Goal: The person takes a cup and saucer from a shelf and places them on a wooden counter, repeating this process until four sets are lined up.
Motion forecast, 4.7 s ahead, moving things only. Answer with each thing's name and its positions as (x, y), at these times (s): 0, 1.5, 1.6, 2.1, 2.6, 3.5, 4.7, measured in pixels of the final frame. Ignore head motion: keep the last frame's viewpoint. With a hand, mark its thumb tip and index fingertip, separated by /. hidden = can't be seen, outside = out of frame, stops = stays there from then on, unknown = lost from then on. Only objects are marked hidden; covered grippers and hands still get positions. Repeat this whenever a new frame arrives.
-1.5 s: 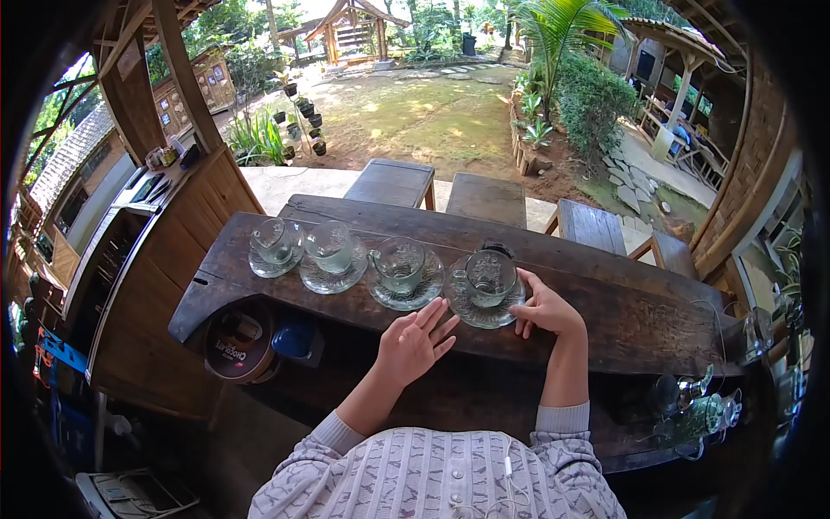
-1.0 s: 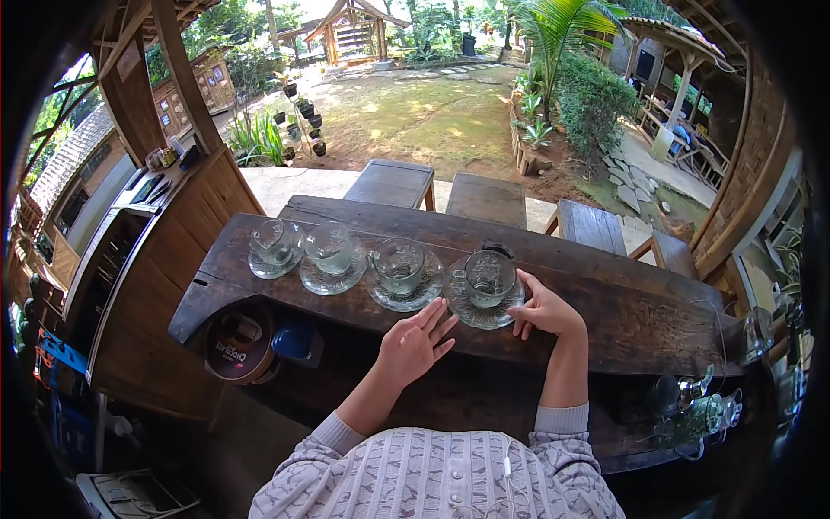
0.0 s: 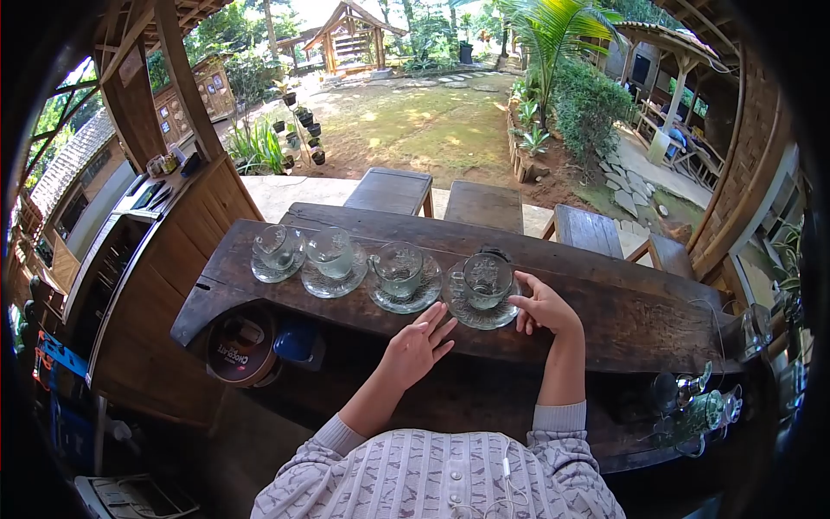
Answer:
left hand: (423, 325)/(442, 303) (465, 479)/(453, 482) (480, 493)/(476, 496) outside unknown
right hand: (513, 300)/(518, 277) (466, 493)/(458, 493) (479, 510)/(469, 505) outside unknown

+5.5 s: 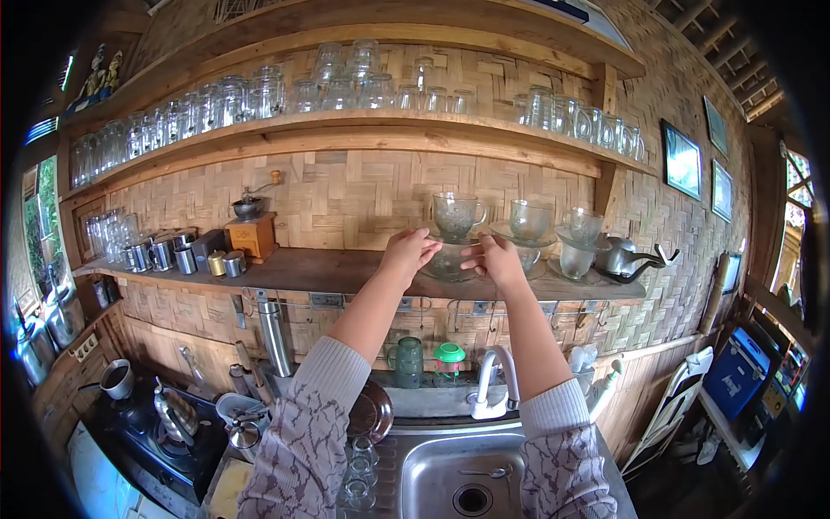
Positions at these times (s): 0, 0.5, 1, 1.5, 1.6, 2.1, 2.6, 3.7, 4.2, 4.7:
clear glass cup and saucer: (455, 222) (454, 229) (412, 391) (404, 491) (402, 505) outside outside hidden hidden hidden
left hand: (426, 227)/(430, 234) (412, 241)/(418, 248) (371, 416)/(371, 393) (373, 516)/(365, 494) outside/(363, 505) outside outside unknown
right hand: (485, 234)/(477, 240) (490, 256)/(484, 257) (448, 424)/(456, 405) (440, 510)/(441, 494) outside/(439, 507) outside outside unknown

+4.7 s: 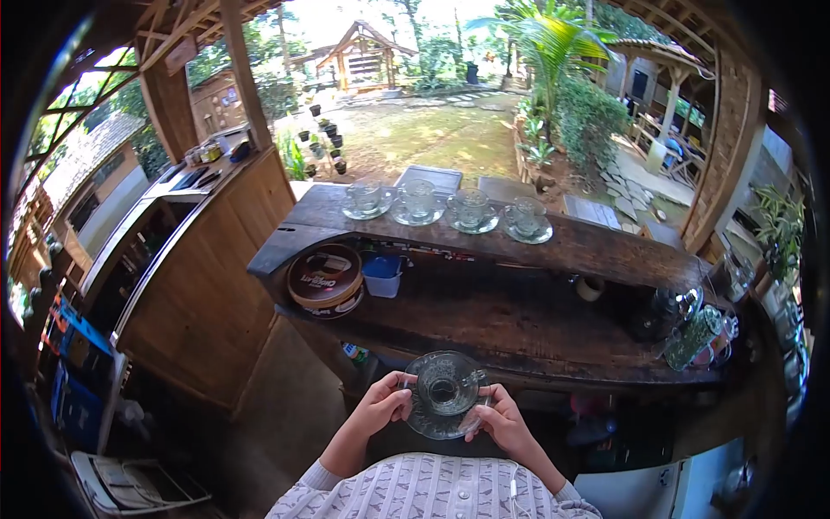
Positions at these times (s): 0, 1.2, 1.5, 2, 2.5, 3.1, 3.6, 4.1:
clear glass cup and saucer: (445, 393) (560, 273) (562, 271) (578, 250) (583, 240) (583, 233) stops
left hand: (409, 391)/(417, 382) (542, 251)/(546, 254) (542, 249)/(548, 256) (561, 258)/(558, 246) (572, 253)/(557, 242) (575, 247)/(568, 244) stops
right hand: (481, 407)/(478, 397) (589, 278)/(580, 273) (589, 271)/(578, 266) (603, 261)/(596, 256) (600, 256)/(598, 249) (602, 245)/(596, 240) stops

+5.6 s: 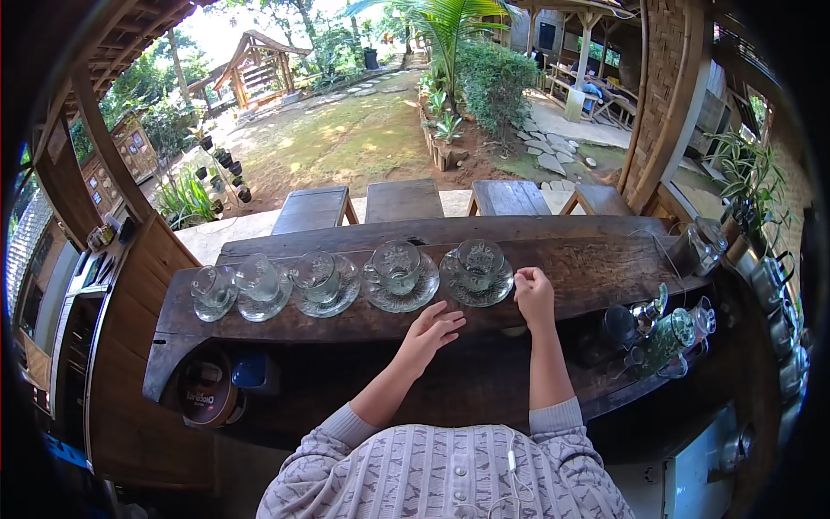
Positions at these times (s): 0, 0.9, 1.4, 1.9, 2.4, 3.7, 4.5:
left hand: (447, 320)/(446, 303) (415, 396)/(423, 408) (408, 414)/(417, 410) (423, 435)/(434, 431) (541, 484)/(554, 483) outside outside
right hand: (520, 274)/(519, 277) (459, 409)/(454, 415) (458, 426)/(451, 433) (468, 452)/(458, 457) (558, 508)/(548, 510) outside outside

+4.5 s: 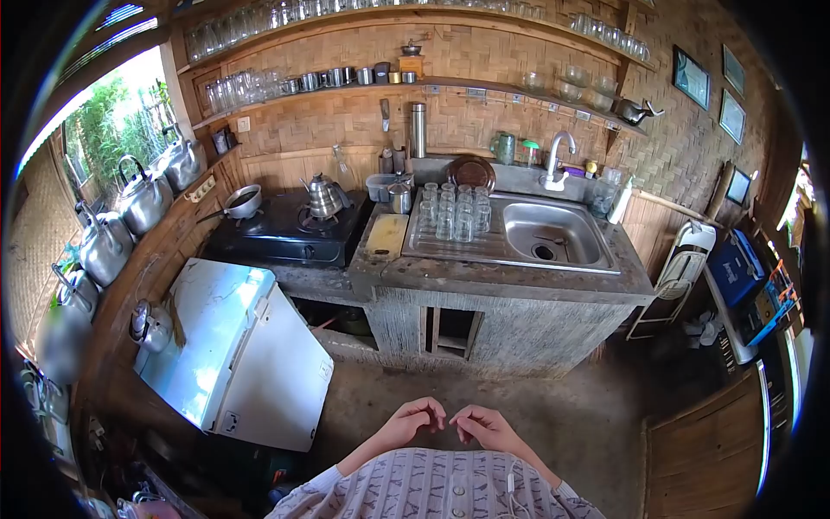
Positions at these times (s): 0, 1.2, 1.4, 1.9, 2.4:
left hand: (431, 420)/(444, 417) (436, 300)/(449, 301) (442, 289)/(454, 290) (454, 233)/(467, 237) (445, 216)/(461, 218)
right hand: (462, 421)/(453, 425) (471, 298)/(462, 296) (477, 280)/(469, 279) (496, 233)/(491, 231) (471, 218)/(465, 201)

